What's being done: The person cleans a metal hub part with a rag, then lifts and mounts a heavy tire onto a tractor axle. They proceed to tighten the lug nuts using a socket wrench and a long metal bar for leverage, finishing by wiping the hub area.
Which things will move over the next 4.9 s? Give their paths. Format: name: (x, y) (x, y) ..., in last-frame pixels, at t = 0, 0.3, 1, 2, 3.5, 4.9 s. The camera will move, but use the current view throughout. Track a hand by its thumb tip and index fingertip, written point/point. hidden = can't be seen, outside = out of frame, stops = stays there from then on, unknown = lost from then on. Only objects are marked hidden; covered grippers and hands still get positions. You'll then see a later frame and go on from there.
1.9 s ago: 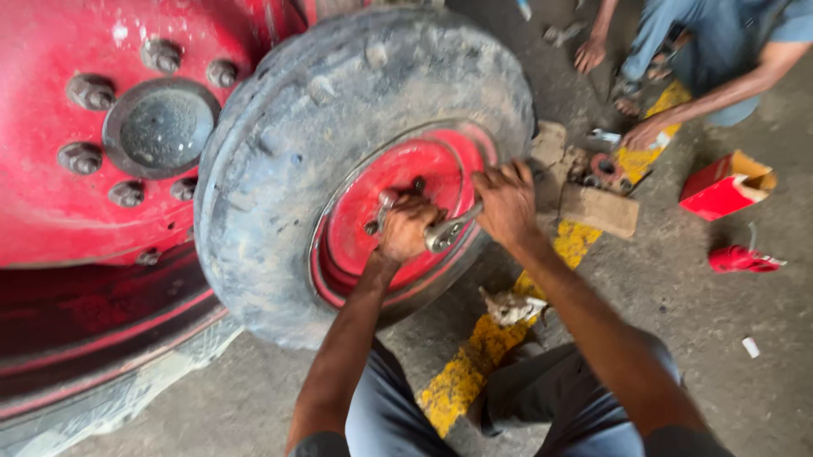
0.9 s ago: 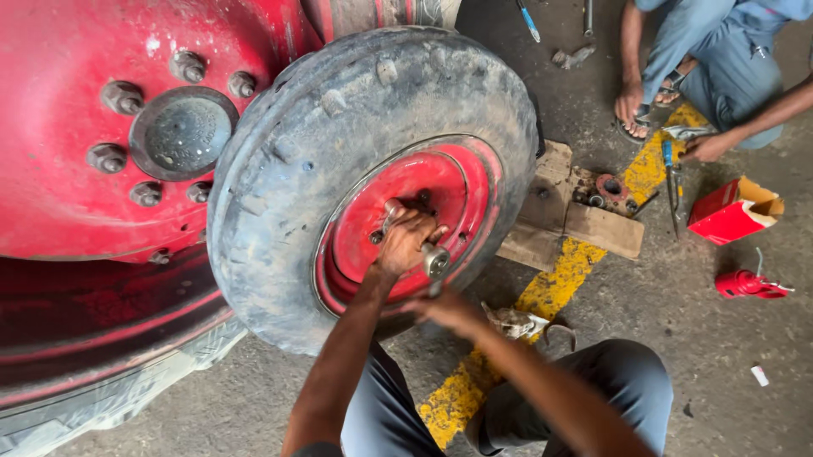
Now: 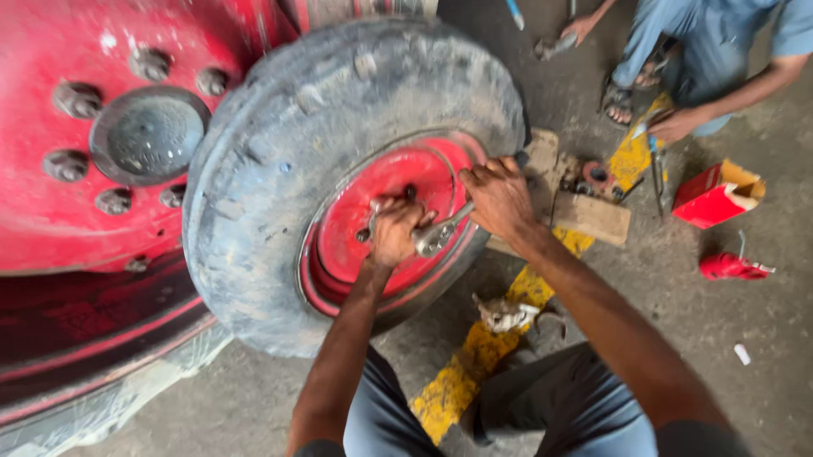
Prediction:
ratchet wrench with socket extension: (445, 228) (406, 266) (408, 260) (446, 227) (448, 234) (479, 229)
left hand: (438, 218)/(424, 220) (436, 218)/(423, 217) (425, 237)/(418, 227) (434, 230)/(425, 224) (428, 229)/(425, 219) (402, 226)/(425, 225)
right hand: (482, 206)/(477, 191) (372, 291)/(369, 292) (373, 298)/(370, 299) (481, 205)/(478, 183) (431, 219)/(436, 222) (480, 197)/(477, 201)

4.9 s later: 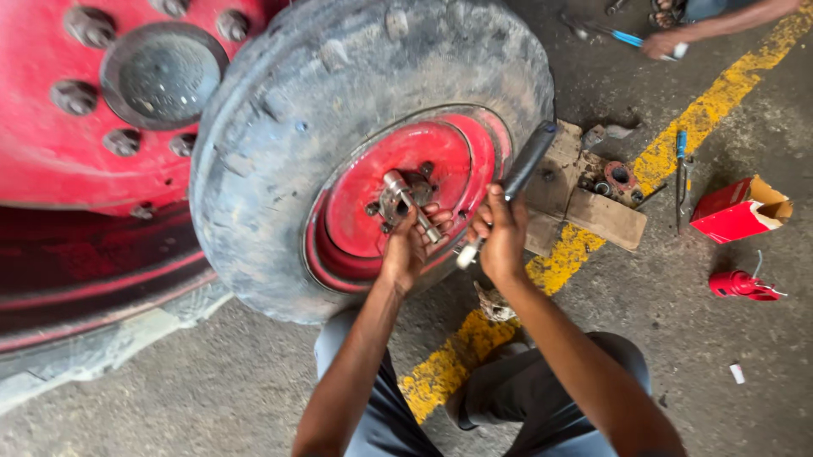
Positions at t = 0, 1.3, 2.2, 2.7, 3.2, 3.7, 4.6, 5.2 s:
ratchet wrench with socket extension: (489, 222) (442, 207) (397, 230) (468, 221) (509, 242) (503, 239) (501, 243) (462, 214)
left hand: (410, 209)/(434, 211) (443, 257)/(426, 214) unknown
right hand: (496, 189)/(491, 193) (426, 211)/(423, 194) (372, 201)/(365, 196) (441, 219)/(429, 209) (484, 242)/(463, 225) (477, 244)/(458, 235) (474, 245)/(457, 240) (438, 220)/(428, 222)

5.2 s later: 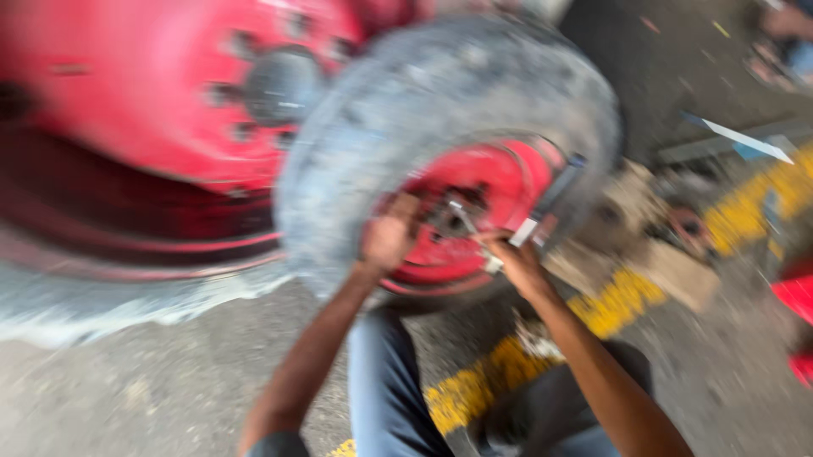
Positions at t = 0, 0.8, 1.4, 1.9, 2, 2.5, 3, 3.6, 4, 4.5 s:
ratchet wrench with socket extension: (516, 239) hidden (509, 227) (479, 214) (447, 226) (485, 203) (494, 216) (506, 232) (509, 234) (523, 217)
left hand: (420, 225)/(419, 200) (419, 229)/(413, 213) (475, 227)/(494, 230) (479, 232)/(499, 228) (465, 230)/(491, 223) (469, 221)/(489, 217) (460, 210)/(492, 199) (465, 214)/(472, 228) (461, 215)/(468, 219) (459, 208)/(472, 210)
right hand: (491, 241)/(481, 241) (416, 172)/(428, 183) (495, 222)/(503, 224) (458, 224)/(463, 211) (432, 235)/(442, 223) (472, 213)/(474, 207) (452, 209)/(438, 182) (536, 167)/(549, 167) (570, 202)/(569, 178) (573, 199)/(581, 185)

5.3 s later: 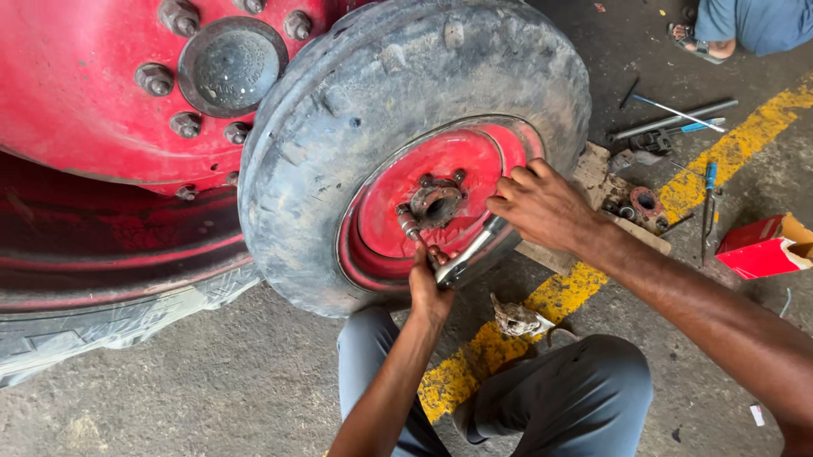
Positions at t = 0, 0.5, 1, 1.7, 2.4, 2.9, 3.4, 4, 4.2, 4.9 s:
ratchet wrench with socket extension: (466, 254) (442, 251) (456, 252) (461, 250) (514, 218) (512, 211) (512, 207) (521, 260) (508, 258) (497, 264)
left hand: (415, 243)/(433, 252) (406, 234)/(423, 243) (409, 231)/(420, 236) (414, 241)/(429, 252) (466, 200)/(484, 212) (461, 194)/(478, 206) (462, 193)/(478, 207) (469, 247)/(485, 259) (457, 246)/(471, 258) (447, 239)/(463, 254)
right hand: (515, 218)/(503, 203) (466, 213)/(458, 202) (488, 201)/(501, 195) (505, 216)/(497, 206) (556, 168)/(558, 154) (537, 152)/(561, 145) (543, 148)/(560, 149) (562, 205)/(546, 194) (549, 221)/(545, 213) (535, 244)/(539, 236)

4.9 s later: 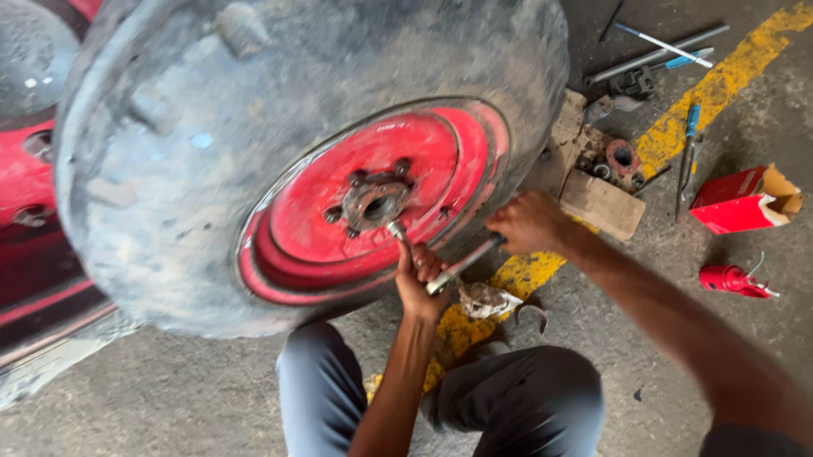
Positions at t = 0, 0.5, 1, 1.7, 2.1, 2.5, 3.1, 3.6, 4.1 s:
ratchet wrench with socket extension: (457, 268) (458, 270) (426, 293) (403, 299) (415, 282) (420, 284) (428, 278) (413, 276) (412, 280)
left hand: (396, 243)/(415, 261) (401, 242)/(418, 255) (369, 272)/(387, 284) (358, 265)/(377, 277) (357, 252)/(376, 267) (357, 260)/(372, 274) (369, 256)/(389, 265) (350, 250)/(367, 253) (341, 246)/(358, 262)
right hand: (500, 238)/(506, 229) (496, 249)/(493, 239) (479, 262)/(474, 249) (435, 258)/(437, 261) (472, 259)/(467, 247) (466, 260)/(463, 247) (465, 263)/(463, 248) (473, 252)/(469, 241) (456, 254)/(455, 239)

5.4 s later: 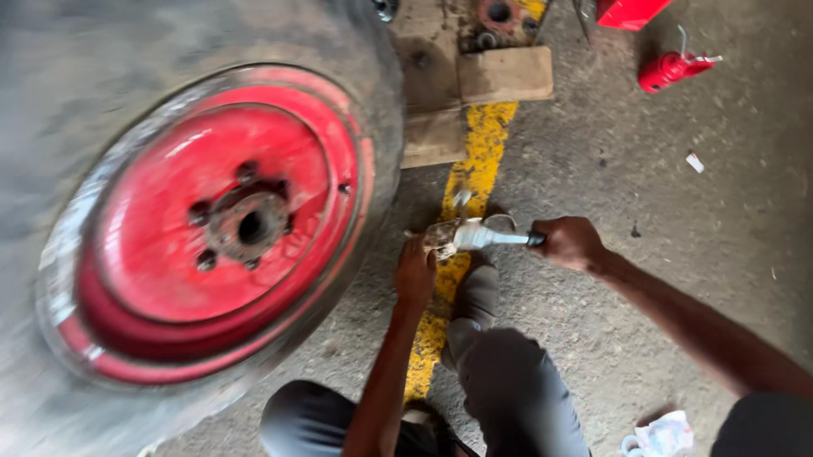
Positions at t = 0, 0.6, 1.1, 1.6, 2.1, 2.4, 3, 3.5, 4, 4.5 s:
ratchet wrench with socket extension: (498, 237) (511, 190) stops
dirty white rag: (442, 237) (426, 229) (298, 120) (296, 96) (257, 137) (253, 164) (306, 235) (294, 260) (347, 160) (337, 210)
left hand: (437, 252)/(428, 235) (411, 199)/(411, 202) (290, 256)/(272, 230) (257, 274)/(251, 254) (232, 282)/(227, 263) (218, 281)/(218, 262) (169, 315)/(162, 297) (203, 301)/(194, 282) (250, 272)/(247, 255) (340, 220)/(311, 199)
right hand: (526, 246)/(533, 239) (438, 211)/(429, 203) (302, 174)/(283, 158) (294, 138)/(291, 116) (243, 181)/(237, 158) (256, 208)/(231, 185) (314, 253)/(307, 243) (281, 264)/(283, 249) (351, 208)/(347, 196) (334, 192)/(319, 193)

